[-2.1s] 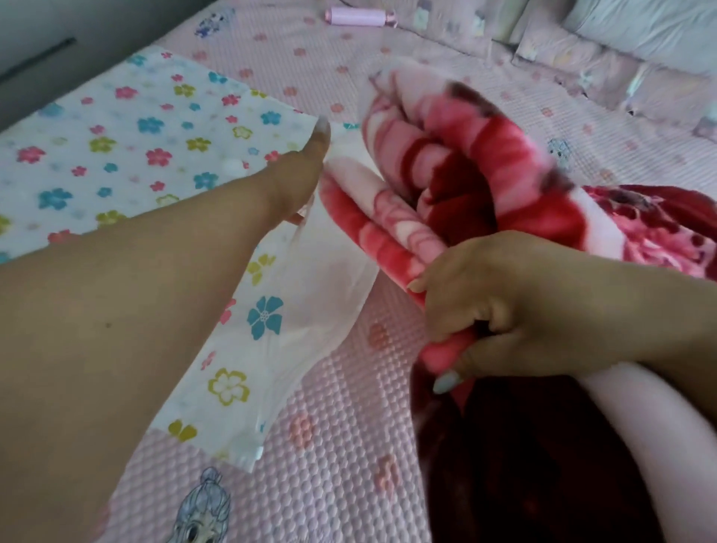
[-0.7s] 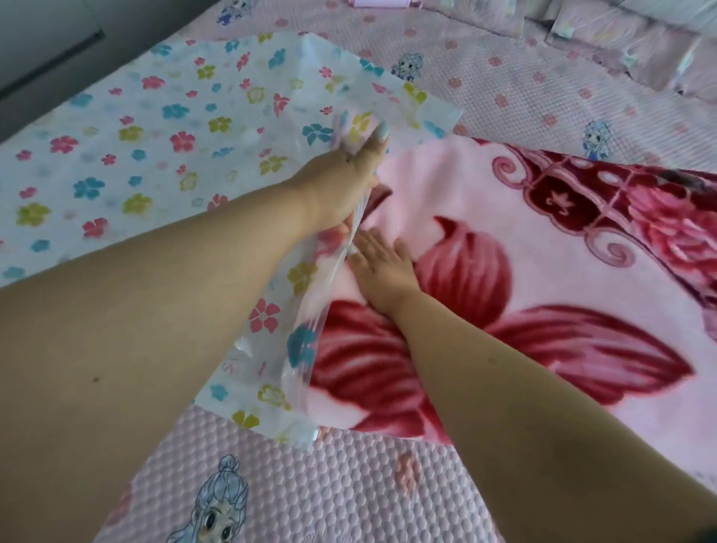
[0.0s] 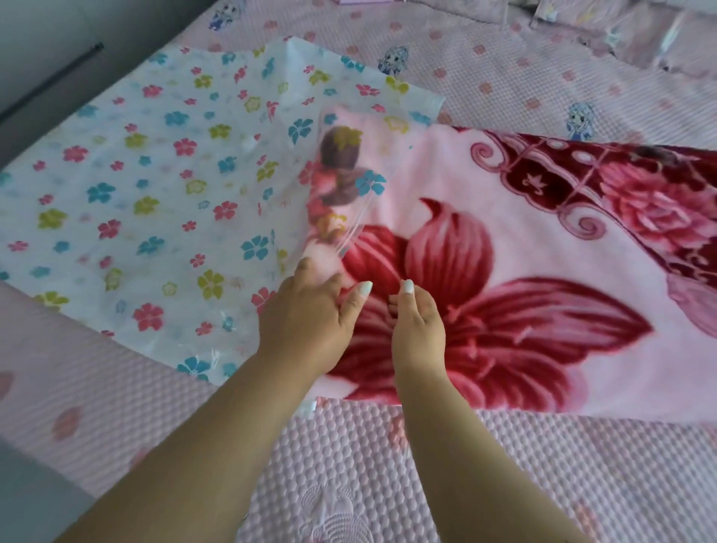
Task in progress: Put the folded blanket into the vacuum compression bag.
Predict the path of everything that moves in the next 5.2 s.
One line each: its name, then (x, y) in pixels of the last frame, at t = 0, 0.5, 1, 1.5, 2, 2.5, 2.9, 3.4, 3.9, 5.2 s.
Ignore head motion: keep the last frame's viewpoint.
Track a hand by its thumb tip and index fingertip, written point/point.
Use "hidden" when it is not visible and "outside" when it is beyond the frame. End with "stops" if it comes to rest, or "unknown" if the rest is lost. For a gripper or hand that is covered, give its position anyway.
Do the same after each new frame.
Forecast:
red and pink floral blanket: (527, 269) (545, 277) (507, 260) (501, 252) (495, 249) (479, 249) (475, 253) (482, 264) (479, 258) (469, 246)
flower-print vacuum compression bag: (207, 202) (200, 211) (197, 192) (233, 184) (220, 184) (203, 196) (185, 212) (179, 224) (185, 223) (196, 198)
left hand: (365, 282)/(343, 272) (362, 312)/(324, 282) (313, 247)/(332, 284) (410, 251)/(400, 265) (328, 267)/(318, 268) (263, 336)/(268, 380) (298, 347)/(313, 364) (299, 353)/(308, 364) (300, 356)/(309, 373) (349, 187)/(330, 169)
right hand: (409, 281)/(395, 285) (402, 323)/(386, 359) (331, 297)/(312, 310) (462, 220)/(399, 238) (399, 299)/(400, 269) (374, 362)/(392, 271) (375, 293)/(393, 300) (413, 279)/(416, 303) (377, 289)/(403, 288) (378, 251)/(377, 227)

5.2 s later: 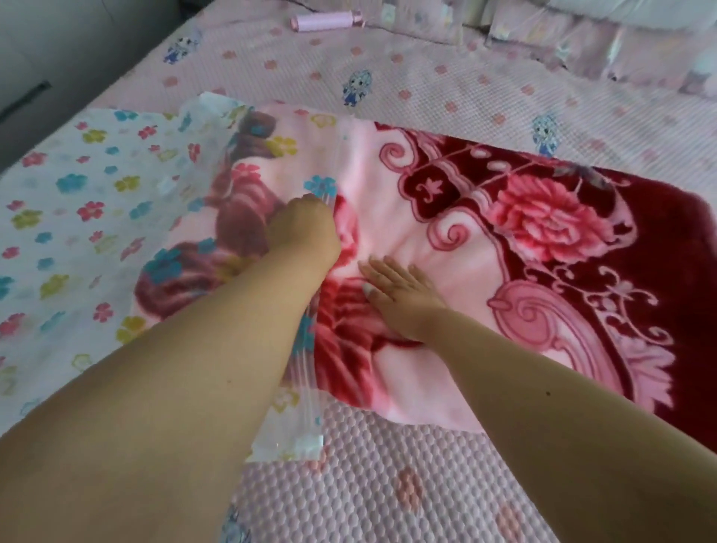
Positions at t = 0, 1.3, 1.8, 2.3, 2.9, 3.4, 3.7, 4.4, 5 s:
red and pink floral blanket: (459, 274) (489, 298) (499, 341) (513, 399) outside (423, 430) (404, 392) (387, 378) (366, 372)
flower-print vacuum compression bag: (157, 252) (212, 266) (214, 273) (132, 420) (52, 508) (91, 398) (133, 346) (137, 321) (87, 311)
left hand: (328, 224)/(306, 205) (398, 263)/(398, 262) (386, 263)/(385, 260) (384, 392)/(396, 392) (335, 400)/(326, 388) (310, 285)/(298, 278) (302, 250)/(287, 252) (300, 207)/(291, 220) (287, 153)/(276, 174)
right hand: (365, 287)/(361, 260) (498, 374)/(484, 419) unknown

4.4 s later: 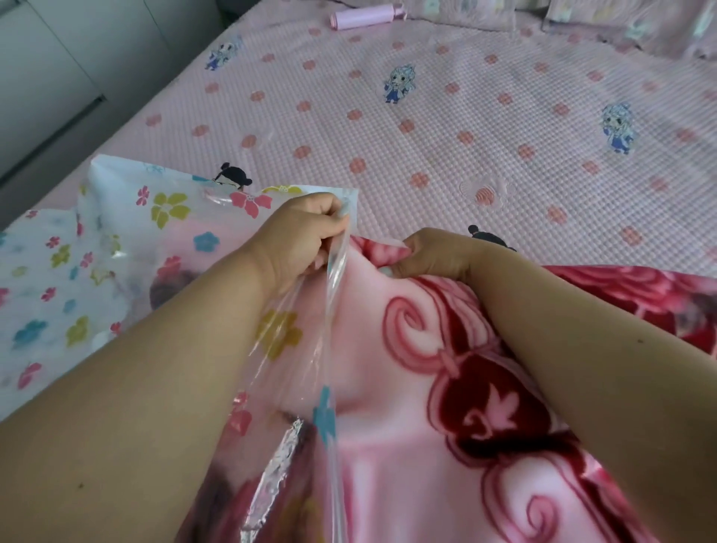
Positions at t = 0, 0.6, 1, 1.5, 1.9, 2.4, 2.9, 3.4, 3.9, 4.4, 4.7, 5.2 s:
red and pink floral blanket: (448, 420) (426, 417) (440, 414) (435, 445) (453, 522) outside (428, 516) (385, 525) (361, 479) (364, 436) (335, 434) (365, 467)
flower-print vacuum compression bag: (168, 347) (110, 344) (119, 349) (107, 416) outside outside outside outside outside outside outside outside
left hand: (345, 216)/(336, 231) (335, 154)/(324, 179) (325, 162)/(318, 178) (344, 215)/(368, 241) outside outside outside outside outside outside outside (238, 503)/(221, 480)
right hand: (379, 279)/(388, 283) (312, 247)/(355, 259) (367, 265)/(357, 246) (316, 359)/(297, 366) (391, 438)/(322, 455) outside outside outside outside/(260, 537) outside (216, 505)/(211, 532) (346, 507)/(352, 452)

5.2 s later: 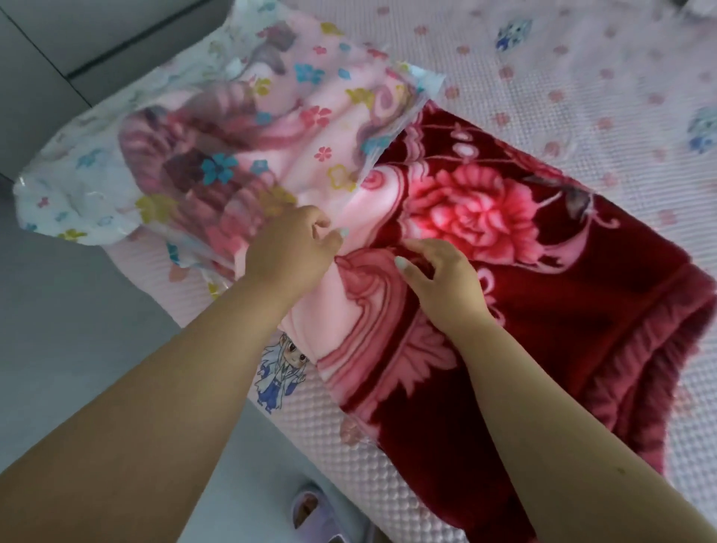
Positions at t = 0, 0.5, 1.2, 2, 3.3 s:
red and pink floral blanket: (409, 257) (419, 246) (404, 238) (400, 223) (414, 229)
flower-print vacuum compression bag: (230, 146) (256, 135) (285, 112) (300, 113) (296, 102)
left hand: (341, 226)/(329, 220) (386, 171)/(374, 156) (419, 111)/(410, 110) (437, 72)/(432, 81) (300, 202)/(299, 208)
right hand: (398, 259)/(406, 243) (440, 239)/(449, 214) (450, 140)/(479, 149) (446, 160)/(457, 149) (341, 260)/(365, 232)

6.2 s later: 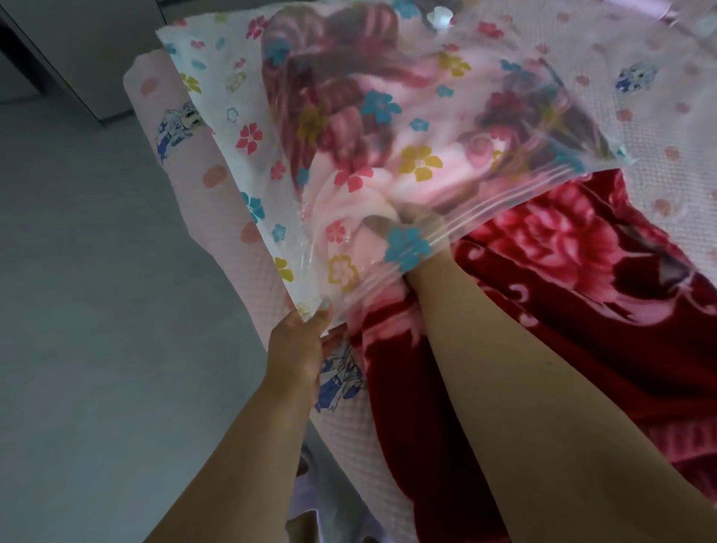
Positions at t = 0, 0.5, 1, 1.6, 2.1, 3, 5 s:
red and pink floral blanket: hidden (506, 247) (501, 260) (533, 255) (554, 230) (508, 219) (479, 166)
flower-print vacuum compression bag: hidden (402, 113) (437, 117) (473, 105) (482, 87) (472, 89) (472, 57)

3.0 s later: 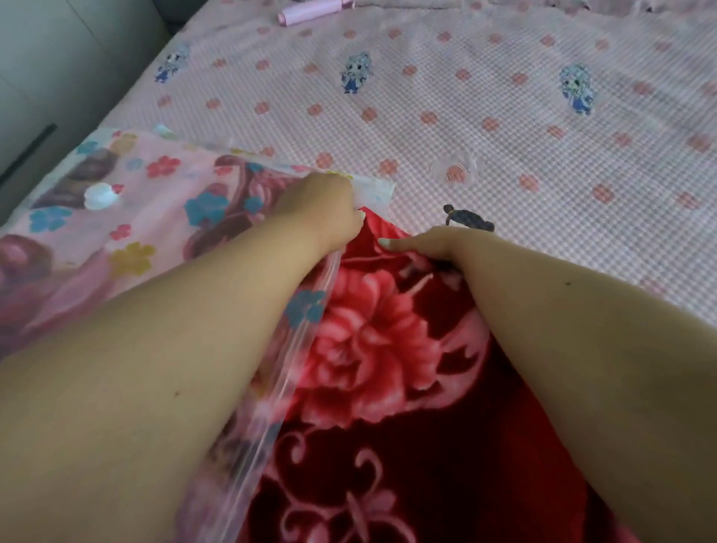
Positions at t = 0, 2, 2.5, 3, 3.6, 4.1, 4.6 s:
red and pink floral blanket: (303, 369) (227, 346) (221, 346) (214, 347) (180, 453) (245, 385) outside
flower-print vacuum compression bag: (146, 286) (63, 315) (57, 305) (44, 320) outside outside (26, 446)
left hand: (358, 206)/(340, 210) (411, 216)/(373, 251) (409, 202)/(374, 235) (394, 218)/(372, 245) (251, 529)/(222, 486) (197, 464)/(207, 455) outside
right hand: (373, 246)/(400, 278) (306, 251)/(313, 249) unknown

